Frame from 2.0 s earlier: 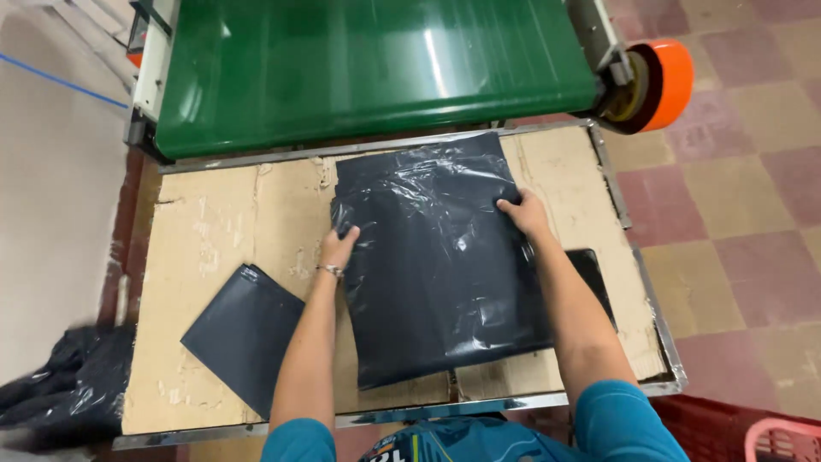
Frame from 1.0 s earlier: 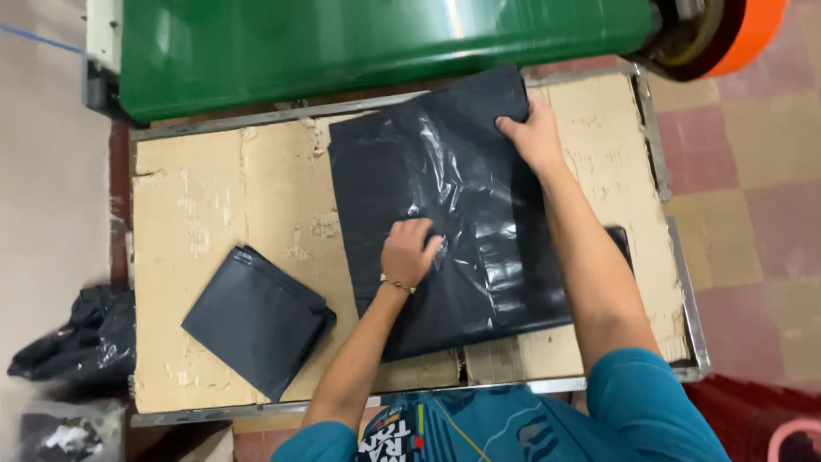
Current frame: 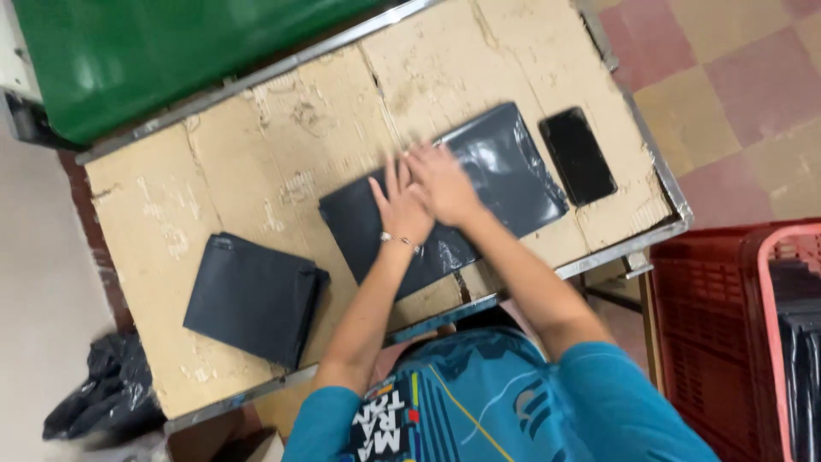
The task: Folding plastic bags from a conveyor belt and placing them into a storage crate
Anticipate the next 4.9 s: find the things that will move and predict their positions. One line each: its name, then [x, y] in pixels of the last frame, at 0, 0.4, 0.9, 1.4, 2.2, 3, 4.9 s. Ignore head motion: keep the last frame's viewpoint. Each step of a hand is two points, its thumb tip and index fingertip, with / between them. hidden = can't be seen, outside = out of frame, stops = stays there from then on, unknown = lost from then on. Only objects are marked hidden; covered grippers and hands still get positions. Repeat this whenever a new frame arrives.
black plastic bag: [446, 199] [442, 198] [477, 205] [494, 193] [247, 278] [270, 331] hidden
black plastic bag: [254, 299] [254, 299] [254, 299] [254, 299] [254, 299] [261, 338] hidden
left hand: [430, 194]/[409, 161] [415, 288]/[392, 251] [430, 194]/[435, 201] [444, 178]/[418, 167] [190, 262]/[177, 260] [243, 324]/[249, 310] [492, 452]/[482, 441]
right hand: [417, 182]/[414, 152] [462, 205]/[464, 163] [502, 266]/[501, 279] [524, 230]/[519, 236] [300, 277]/[304, 268] [315, 322]/[316, 280] unknown

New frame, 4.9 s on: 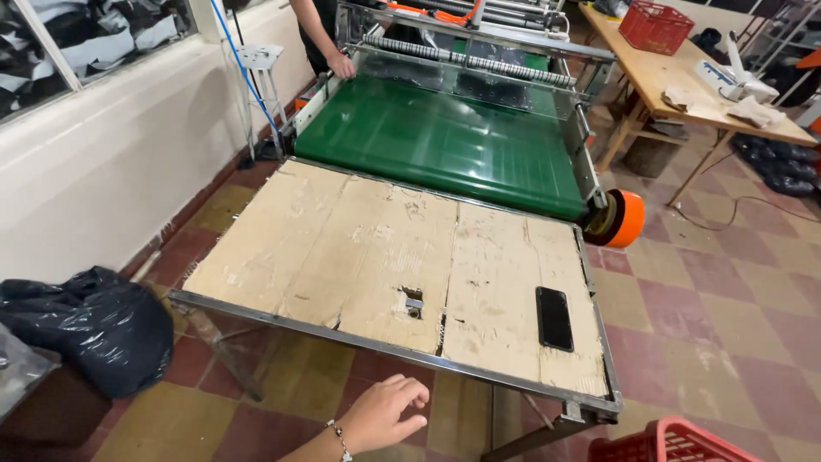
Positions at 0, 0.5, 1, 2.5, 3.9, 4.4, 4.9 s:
black plastic bag: [404, 71] [404, 71] [404, 71] [404, 71] [277, 156] [317, 181] [323, 183]
left hand: [422, 420]/[421, 406] [408, 403]/[408, 390] [353, 321]/[351, 310] [360, 191]/[359, 195] [201, 280]/[194, 278] [280, 177]/[272, 180] [253, 258]/[243, 263]

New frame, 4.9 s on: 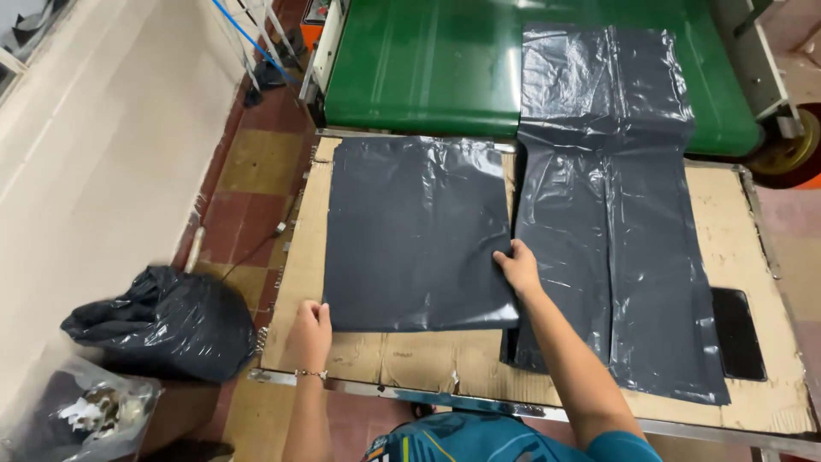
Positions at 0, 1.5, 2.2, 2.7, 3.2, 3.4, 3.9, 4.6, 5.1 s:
black plastic bag: [421, 235] [416, 226] [419, 260] [409, 272] [412, 281] [399, 311] [401, 308] [376, 300] [376, 300]
black plastic bag: [613, 205] [613, 205] [613, 205] [613, 205] [613, 205] [613, 205] [613, 205] [590, 212] [589, 206]
left hand: [330, 305]/[320, 311] [427, 229]/[427, 235] [333, 219]/[334, 222] [397, 251]/[387, 226] [352, 337]/[344, 326] [382, 362]/[373, 358] [351, 290]/[344, 281] [545, 355]/[551, 346] [515, 319]/[531, 317]
right hand: [493, 254]/[500, 248] [477, 173]/[492, 144] [484, 279]/[483, 278] [415, 275]/[421, 249] [387, 348]/[392, 294] [380, 384]/[374, 358] [488, 346]/[486, 344] [643, 357]/[672, 346] [732, 326]/[764, 316]

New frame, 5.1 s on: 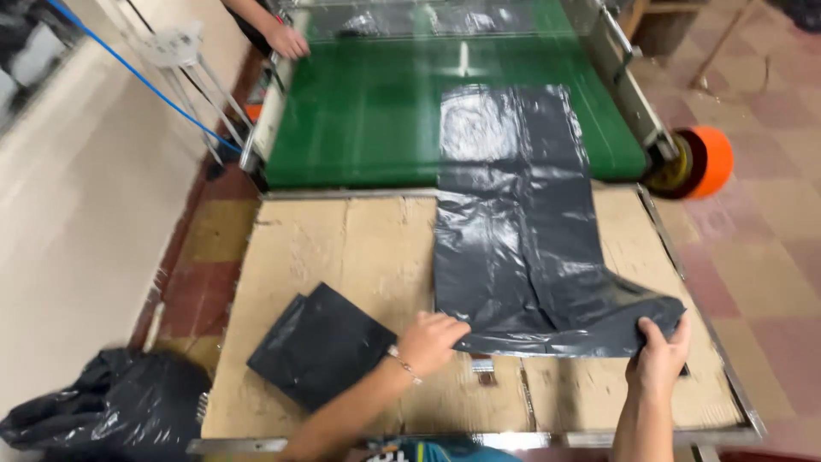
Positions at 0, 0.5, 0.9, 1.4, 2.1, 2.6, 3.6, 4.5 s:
black plastic bag: [526, 231] [516, 316] [498, 282] [488, 281] [497, 286] [496, 322] [513, 322] [562, 334]
left hand: [451, 342]/[465, 337] [439, 423]/[457, 426] [407, 197]/[424, 210] [420, 233]/[406, 228] [432, 238]/[458, 252] [422, 280]/[411, 273] [509, 392]/[506, 387] [527, 303]/[514, 290]
right hand: [644, 321]/[668, 308] outside/[818, 453] [589, 205]/[598, 203] [550, 206]/[563, 200] [561, 238]/[573, 211] [584, 350]/[578, 340] [490, 403]/[491, 373] [590, 381]/[588, 381]

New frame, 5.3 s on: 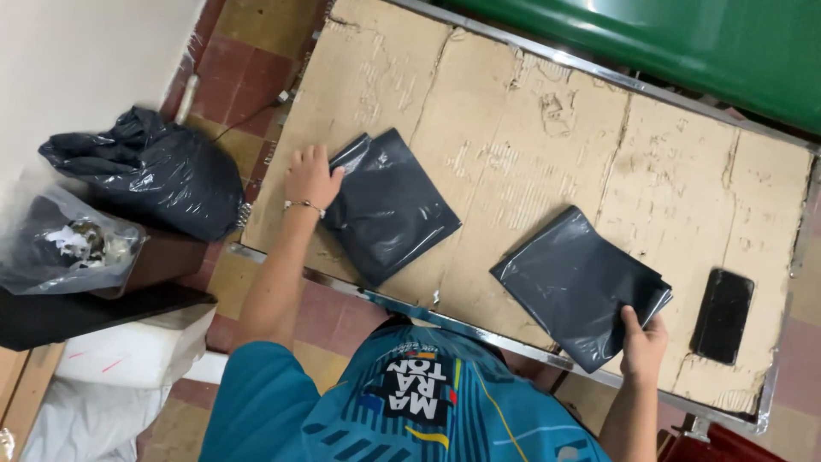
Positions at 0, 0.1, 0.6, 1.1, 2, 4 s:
black plastic bag: [581, 287] [582, 292] [571, 308] [396, 181] [396, 204] hidden
left hand: [346, 170]/[330, 152] [344, 174]/[335, 163] [371, 158]/[356, 149] [328, 160]/[319, 151] [378, 159]/[364, 140] [582, 384]/[581, 380]
right hand: [627, 303]/[633, 300] [624, 304]/[630, 304] [607, 301]/[615, 289] [439, 214]/[443, 197] [367, 266]/[376, 226] unknown

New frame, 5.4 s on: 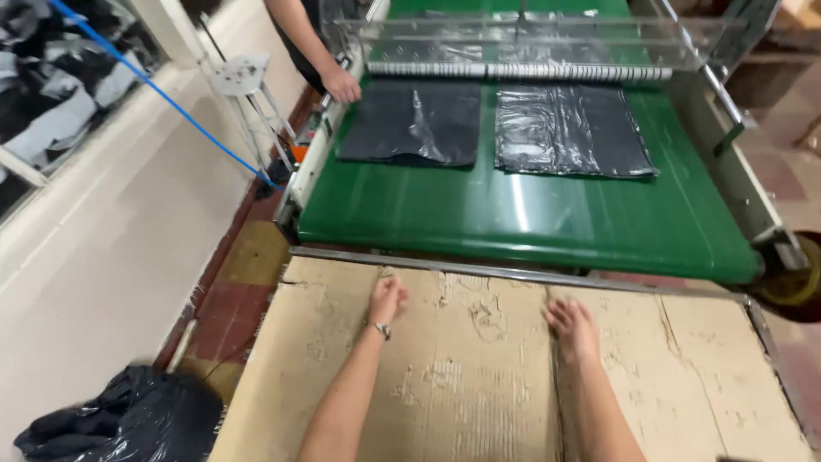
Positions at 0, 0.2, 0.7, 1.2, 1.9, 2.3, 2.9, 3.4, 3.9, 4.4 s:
black plastic bag: [413, 122] [413, 122] [378, 249] outside [350, 397] [335, 446] [369, 391] outside outside outside
black plastic bag: [568, 128] [568, 128] [590, 278] [598, 318] stops
left hand: [397, 276]/[398, 280] [379, 255]/[388, 262] [342, 335]/[341, 349] outside [276, 451]/[263, 458] outside [391, 406]/[381, 376] [248, 378]/[291, 375] [298, 424]/[273, 397] outside/[304, 448]
right hand: [571, 299]/[571, 298] [573, 271]/[562, 272] [547, 433]/[537, 439] outside [462, 415]/[488, 398] outside/[493, 458] [433, 306]/[444, 274] outside outside [418, 429]/[435, 390]

